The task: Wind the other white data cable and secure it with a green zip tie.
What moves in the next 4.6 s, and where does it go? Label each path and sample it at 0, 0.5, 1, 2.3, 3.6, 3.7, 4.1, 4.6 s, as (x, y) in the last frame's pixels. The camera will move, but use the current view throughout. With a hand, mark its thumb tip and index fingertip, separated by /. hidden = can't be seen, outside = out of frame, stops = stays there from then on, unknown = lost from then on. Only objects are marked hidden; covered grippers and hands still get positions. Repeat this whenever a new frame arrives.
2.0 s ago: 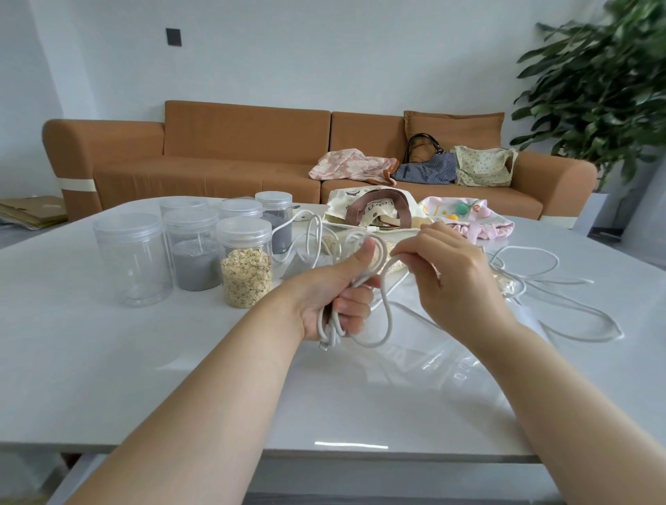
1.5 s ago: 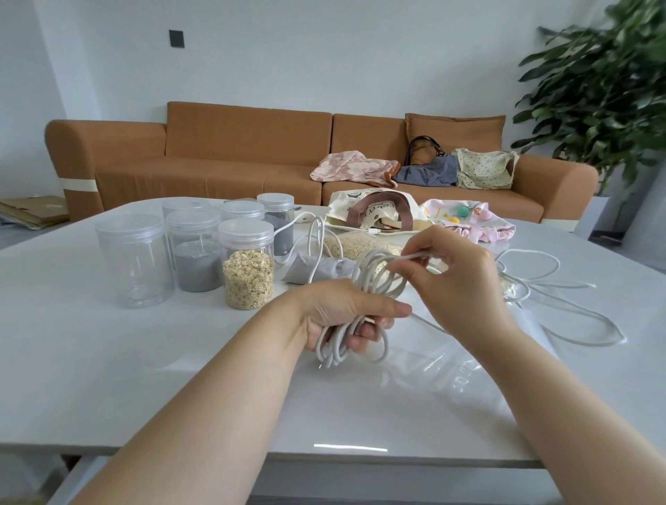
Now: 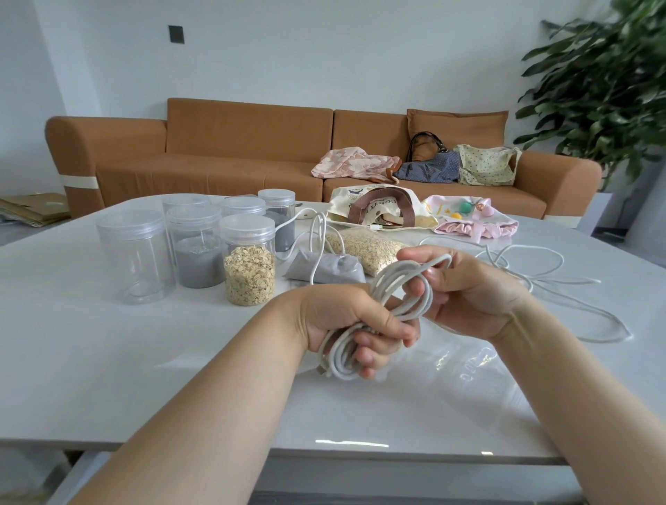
long white data cable: (381, 302) (354, 285) (330, 268) (330, 256) (338, 280) (342, 288) (363, 294) (365, 328)
left hand: (409, 337)/(406, 343) (411, 286)/(409, 303) (363, 234)/(336, 258) (323, 209)/(341, 231) (376, 230)/(374, 266) (393, 239)/(385, 276) (412, 312)/(393, 308) (392, 351)/(406, 352)
right hand: (441, 283)/(406, 258) (431, 243)/(427, 267) (415, 246)/(419, 253) (360, 289)/(390, 301) (393, 272)/(415, 266) (389, 272)/(421, 266) (387, 281)/(407, 270) (383, 288)/(375, 274)

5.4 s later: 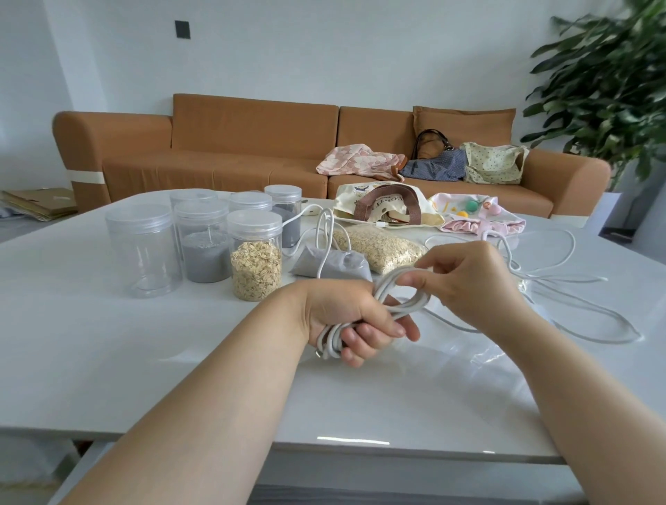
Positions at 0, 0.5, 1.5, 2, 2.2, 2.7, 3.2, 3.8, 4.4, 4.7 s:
long white data cable: (383, 302) (348, 268) (336, 239) (333, 257) (322, 249) (328, 236) (365, 291) (382, 304) (384, 299) (375, 299)
left hand: (396, 330)/(405, 337) (399, 248)/(399, 274) (373, 230)/(364, 253) (332, 201)/(343, 226) (326, 201)/(334, 226) (349, 230)/(348, 254) (407, 293)/(403, 291) (426, 315)/(417, 314) (416, 327)/(421, 333) (407, 330)/(417, 333)
right hand: (394, 278)/(408, 280) (446, 238)/(439, 250) (384, 280)/(384, 286) (405, 277)/(394, 288) (434, 267)/(433, 285) (415, 265)/(442, 272) (414, 239)/(412, 234) (391, 256)/(409, 251) (396, 259)/(401, 255) (397, 251)/(407, 257)

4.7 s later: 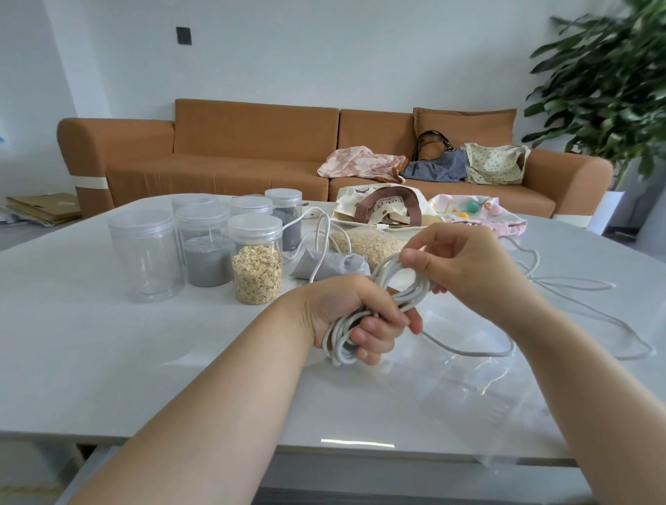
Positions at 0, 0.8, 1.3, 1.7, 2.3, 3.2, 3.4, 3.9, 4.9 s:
long white data cable: (375, 302) (337, 266) (344, 260) (340, 258) (322, 253) (374, 289) (380, 289) (387, 310) (342, 265)
left hand: (407, 333)/(416, 335) (360, 230)/(344, 255) (375, 232)/(378, 247) (345, 214)/(357, 233) (336, 211)/(341, 230) (423, 277)/(401, 298) (418, 318)/(407, 308) (419, 323)/(413, 316) (369, 265)/(367, 269)
right hand: (395, 254)/(406, 260) (419, 249)/(409, 253) (390, 271)/(391, 279) (371, 292)/(391, 298) (392, 280)/(402, 289) (412, 259)/(421, 252) (405, 262)/(420, 253) (402, 259)/(404, 254) (400, 281)/(422, 297)

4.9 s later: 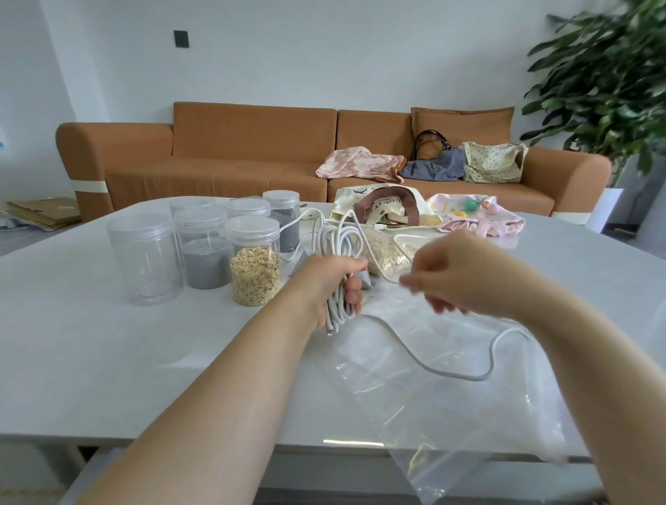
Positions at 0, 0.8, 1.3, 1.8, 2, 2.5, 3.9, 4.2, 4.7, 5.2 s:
long white data cable: (339, 266) (350, 267) (367, 282) (351, 261) (335, 257) (333, 255) (334, 254) (379, 291) (399, 312) (372, 281)
clear zip bag with a little grain: (447, 380) (441, 317) (430, 333) stops
left hand: (367, 266)/(364, 270) (378, 259)/(378, 261) (406, 287)/(405, 289) (385, 236)/(383, 248) (355, 218)/(354, 235) (332, 213)/(354, 223) (364, 233)/(366, 237) (422, 262)/(437, 292) (428, 340)/(431, 340) (421, 293)/(429, 295)
right hand: (397, 281)/(418, 297) (454, 297)/(447, 282) (411, 292)/(400, 249) (447, 240)/(438, 249) (445, 232)/(437, 249) (394, 266)/(400, 280) (404, 230)/(426, 248) (411, 212)/(427, 217) (398, 221)/(415, 234) (428, 221)/(424, 242)

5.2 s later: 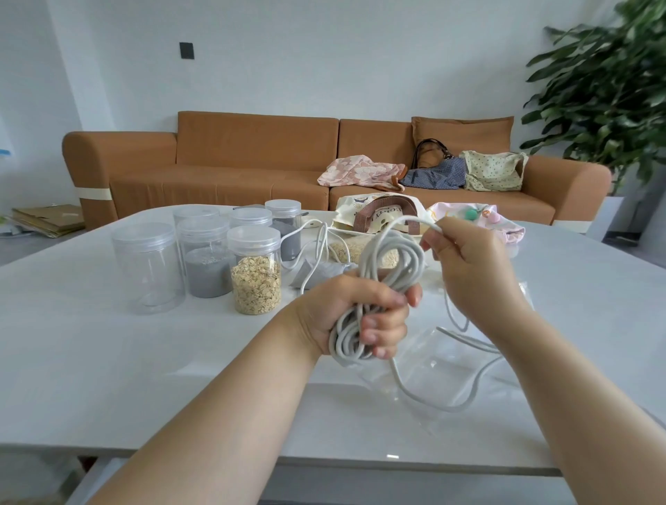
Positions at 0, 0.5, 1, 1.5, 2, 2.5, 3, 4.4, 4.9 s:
long white data cable: (373, 292) (323, 267) (344, 263) (344, 266) (373, 269) (382, 281) (341, 266) (325, 260) (313, 258)
left hand: (420, 304)/(428, 306) (321, 219)/(328, 240) (353, 226)/(386, 227) (351, 226)/(351, 251) (410, 284)/(401, 270) (421, 302)/(426, 290) (372, 244)/(370, 243) (342, 227)/(344, 225) (327, 220)/(332, 216)
right hand: (427, 231)/(424, 252) (419, 233)/(428, 244) (394, 258)/(415, 284) (387, 285)/(392, 308) (406, 230)/(409, 231) (406, 237)/(402, 227) (393, 253)/(385, 273) (434, 272)/(398, 249) (446, 240)/(439, 246)

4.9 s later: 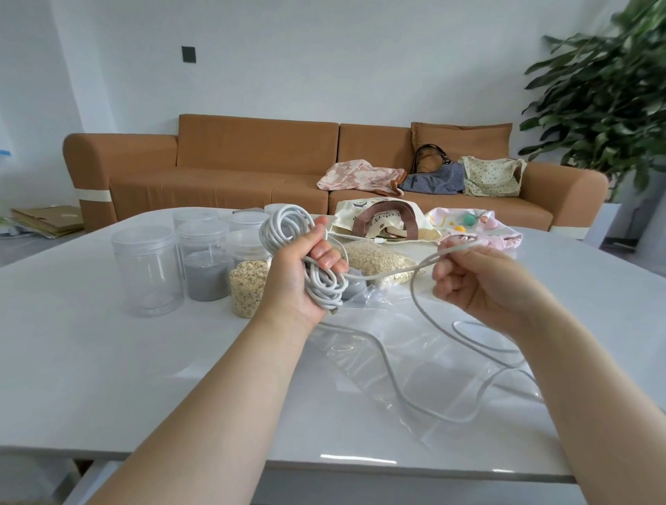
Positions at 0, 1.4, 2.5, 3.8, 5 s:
long white data cable: (312, 262) (311, 242) (326, 275) (384, 316) (337, 276)
left hand: (326, 225)/(331, 222) (332, 239)/(332, 252) (350, 250)/(358, 249) (403, 341)/(420, 336) (369, 258)/(353, 270)
right hand: (444, 246)/(437, 252) (423, 289)/(401, 286) (424, 265)/(431, 255) (405, 248)/(410, 259) (419, 254)/(410, 272)

